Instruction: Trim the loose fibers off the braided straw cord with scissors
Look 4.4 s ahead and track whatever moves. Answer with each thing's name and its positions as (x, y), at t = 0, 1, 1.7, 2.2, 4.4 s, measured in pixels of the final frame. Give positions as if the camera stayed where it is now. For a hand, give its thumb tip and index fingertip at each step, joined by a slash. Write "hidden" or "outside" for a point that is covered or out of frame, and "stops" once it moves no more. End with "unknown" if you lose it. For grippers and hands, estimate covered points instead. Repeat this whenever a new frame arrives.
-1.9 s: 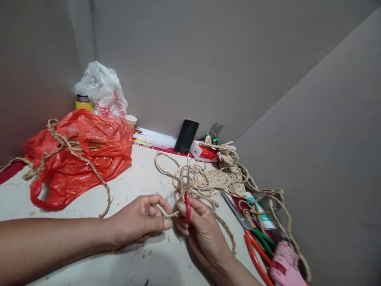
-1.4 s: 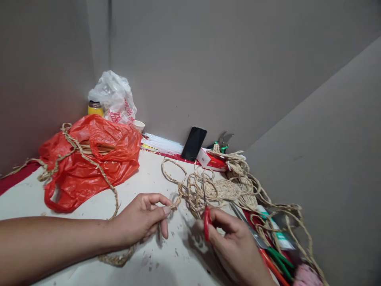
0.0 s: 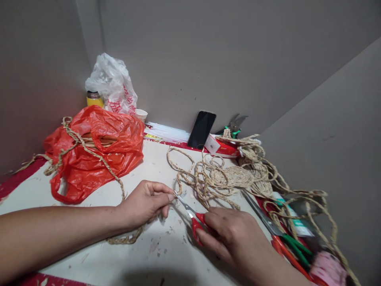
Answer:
small red-handled scissors: (192, 214) (204, 203) (193, 208) (209, 195) (260, 170)
braided straw cord: (175, 196) (175, 191) (177, 195) (179, 195) (183, 195)
left hand: (178, 194)/(177, 200) (173, 195)/(180, 191) (177, 199)/(181, 192) (177, 199)/(183, 194) (183, 200)/(178, 199)
right hand: (197, 225)/(210, 238) (204, 212)/(219, 230) (199, 221)/(210, 231) (204, 204)/(211, 223) (249, 175)/(248, 184)

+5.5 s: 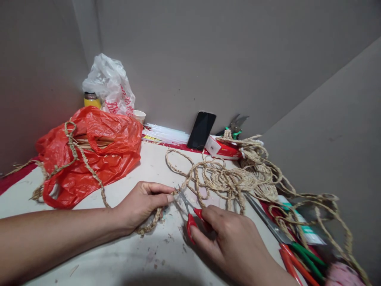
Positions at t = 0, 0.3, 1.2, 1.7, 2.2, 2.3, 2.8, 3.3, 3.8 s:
small red-handled scissors: (190, 211) (189, 212) (186, 209) (187, 215) (191, 212) (188, 214) (197, 207) (203, 202) (244, 192)
braided straw cord: (176, 193) (176, 193) (173, 193) (173, 195) (172, 192) (172, 192) (173, 192) (188, 217) (192, 216)
left hand: (178, 198)/(178, 195) (178, 199)/(178, 195) (178, 201)/(175, 197) (177, 202)/(174, 197) (176, 198)/(172, 194) (176, 199)/(172, 194) (178, 200)/(173, 195) (194, 228)/(190, 221) (196, 232)/(188, 225)
right hand: (193, 224)/(205, 232) (193, 224)/(206, 238) (190, 223)/(202, 229) (190, 229)/(204, 244) (192, 226)/(208, 241) (191, 227)/(205, 239) (198, 219)/(212, 241) (194, 208)/(201, 221) (227, 193)/(228, 206)

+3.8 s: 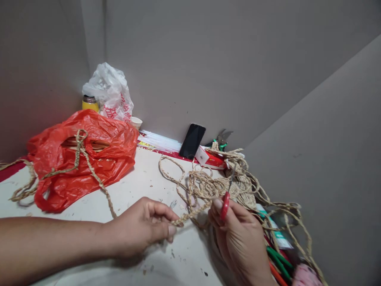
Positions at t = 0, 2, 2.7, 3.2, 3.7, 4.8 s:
small red-handled scissors: (227, 198) (187, 222) (185, 226) (182, 224) (187, 214) (178, 216)
braided straw cord: (182, 220) (165, 199) (166, 202) (166, 201) (163, 193) (165, 199)
left hand: (185, 233)/(178, 229) (166, 199)/(165, 200) (164, 204)/(165, 204) (164, 203)/(162, 203) (164, 199)/(162, 193) (169, 198)/(163, 200)
right hand: (213, 199)/(214, 211) (189, 237)/(208, 254) (187, 236)/(201, 251) (184, 236)/(198, 255) (190, 226)/(206, 243) (182, 230)/(192, 238)

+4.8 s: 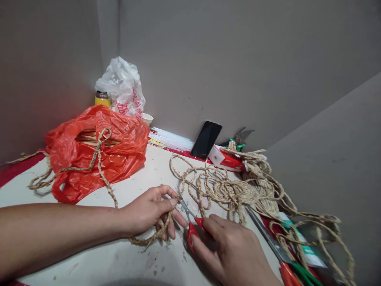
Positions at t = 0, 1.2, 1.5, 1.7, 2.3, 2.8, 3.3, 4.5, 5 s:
small red-handled scissors: (191, 218) (193, 213) (192, 213) (193, 213) (193, 214) (193, 213) (208, 208) (216, 204) (197, 214)
braided straw cord: (178, 199) (178, 197) (179, 197) (178, 196) (178, 198) (177, 196) (180, 200) (193, 221) (181, 199)
left hand: (183, 198)/(175, 200) (179, 200)/(181, 193) (180, 202)/(181, 195) (180, 199)/(179, 193) (180, 202)/(180, 196) (179, 200)/(179, 194) (182, 203)/(181, 199) (193, 223)/(196, 222) (182, 201)/(184, 198)
right hand: (195, 233)/(206, 243) (196, 226)/(208, 237) (195, 227)/(208, 239) (196, 227)/(209, 238) (196, 229)/(210, 245) (197, 228)/(209, 237) (205, 217)/(211, 240) (207, 211)/(210, 226) (200, 228)/(211, 234)

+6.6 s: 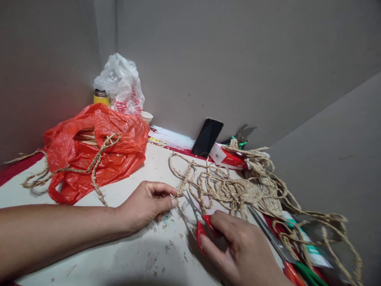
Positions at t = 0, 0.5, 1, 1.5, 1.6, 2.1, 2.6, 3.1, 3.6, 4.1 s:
small red-handled scissors: (198, 215) (195, 217) (197, 221) (199, 221) (201, 218) (220, 204) (233, 199) (235, 201) (204, 221) (203, 224)
braided straw cord: (179, 195) (180, 200) (179, 204) (180, 201) (181, 200) (187, 218) (193, 217) (188, 206) (184, 200) (182, 201)
left hand: (183, 201)/(179, 198) (182, 206)/(184, 203) (180, 210)/(182, 210) (178, 208)/(183, 208) (181, 206)/(184, 204) (194, 233)/(199, 229) (198, 227)/(186, 232) (188, 207)/(187, 214) (185, 202)/(186, 206) (183, 207)/(182, 205)
right hand: (201, 231)/(217, 244) (198, 233)/(214, 244) (202, 237)/(218, 251) (202, 235)/(218, 254) (203, 232)/(219, 255) (214, 215)/(196, 214) (229, 202)/(208, 204) (222, 210)/(211, 213) (207, 236)/(226, 253) (209, 241)/(229, 258)

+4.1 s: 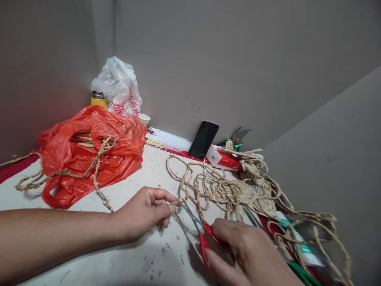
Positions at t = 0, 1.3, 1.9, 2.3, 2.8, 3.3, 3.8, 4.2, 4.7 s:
small red-handled scissors: (199, 226) (194, 234) (205, 221) (218, 207) (219, 215) (196, 217) (193, 221) (194, 222) (197, 215)
braided straw cord: (179, 203) (174, 212) (179, 208) (186, 220) (178, 206) (178, 202) (177, 204) (176, 202) (174, 197)
left hand: (180, 208)/(179, 207) (176, 218)/(177, 218) (177, 211)/(179, 211) (187, 230)/(183, 226) (182, 210)/(177, 208) (181, 207)/(175, 201) (180, 209)/(175, 206) (179, 208)/(175, 205) (174, 202)/(174, 198)
right hand: (204, 243)/(224, 259) (200, 249)/(224, 266) (198, 233)/(206, 254) (212, 218)/(194, 213) (210, 224)/(204, 223) (200, 231)/(206, 231) (196, 233)/(209, 245) (197, 232)/(209, 248) (200, 227)/(216, 244)

